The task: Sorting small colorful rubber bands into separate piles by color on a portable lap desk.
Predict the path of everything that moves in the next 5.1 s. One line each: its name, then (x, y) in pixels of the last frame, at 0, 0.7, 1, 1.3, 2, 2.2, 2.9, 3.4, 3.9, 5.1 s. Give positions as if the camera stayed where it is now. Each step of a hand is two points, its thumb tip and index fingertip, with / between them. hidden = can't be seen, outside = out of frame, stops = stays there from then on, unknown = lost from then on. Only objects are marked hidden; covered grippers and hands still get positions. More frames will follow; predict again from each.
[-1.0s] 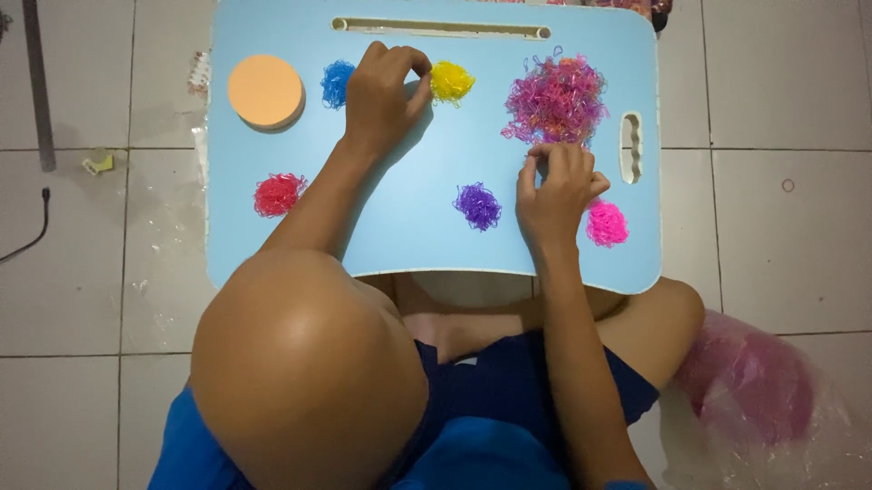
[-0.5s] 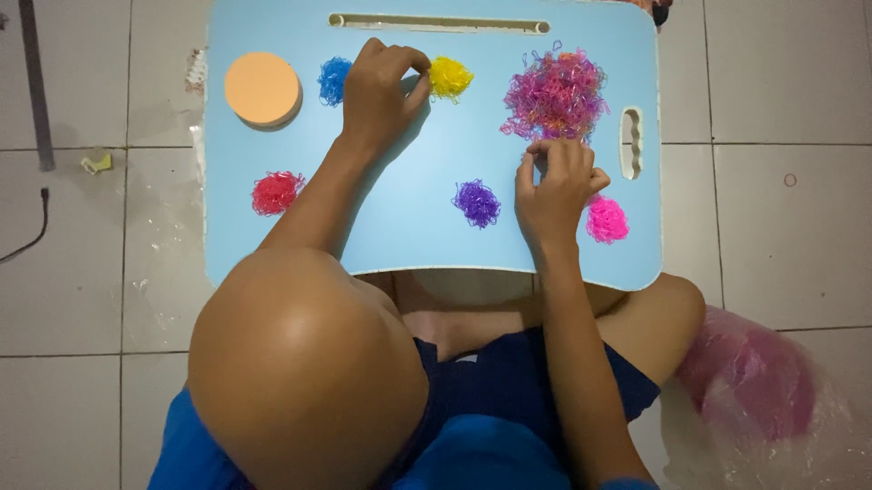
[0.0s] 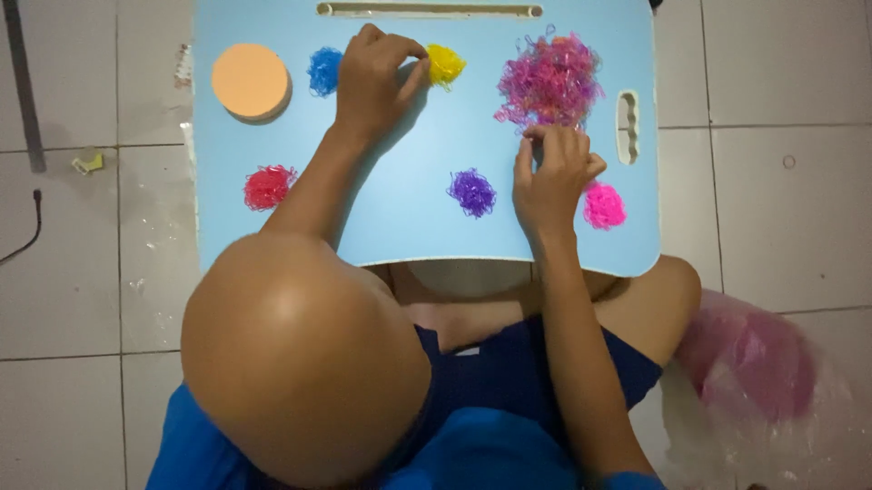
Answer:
small pink rubber band: hidden hidden hidden hidden hidden hidden hidden (526, 140) (523, 152) (608, 184)
left hand: (425, 60)/(422, 57) (459, 85)/(456, 70) (464, 75)/(483, 51) (468, 69)/(466, 51) (496, 193)/(488, 191) (493, 162)/(497, 137) (487, 151)/(491, 133) (499, 171)/(506, 135) (495, 165)/(502, 134) (501, 172)/(511, 136)
right hand: (525, 141)/(526, 134) (518, 150)/(520, 141) (518, 151)/(520, 143) (530, 147)/(527, 140) (550, 145)/(539, 146) (537, 152)/(528, 144) (534, 145)/(537, 128) (525, 148)/(528, 133) (519, 156)/(523, 148) (615, 184)/(610, 183)

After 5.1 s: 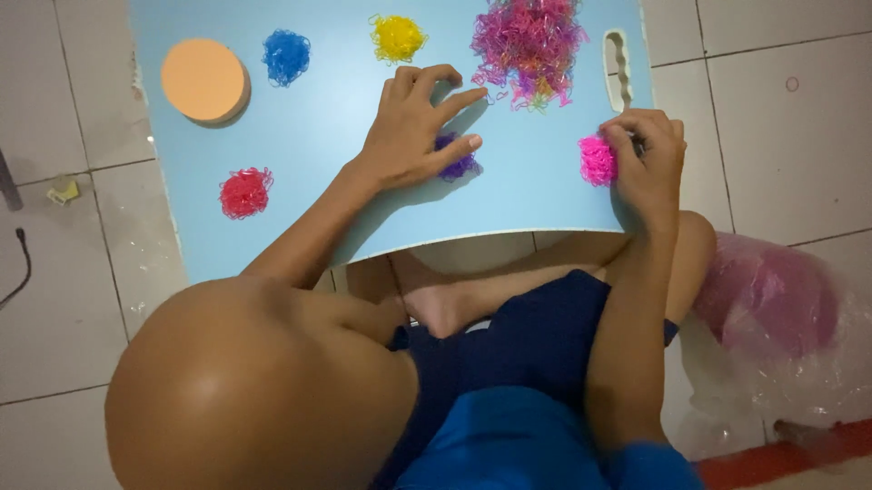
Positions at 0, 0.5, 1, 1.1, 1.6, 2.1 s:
small purple rubber band: (492, 95) (458, 108) hidden hidden hidden hidden
left hand: (477, 135)/(485, 91) (460, 117)/(459, 124) (473, 165)/(472, 135) (472, 156)/(470, 140) (480, 158)/(475, 147) (445, 100)/(444, 85)
right hand: (609, 131)/(603, 131) (627, 116)/(609, 121) (621, 117)/(608, 122) (623, 117)/(612, 122) (563, 112)/(564, 118) (500, 96)/(499, 91)

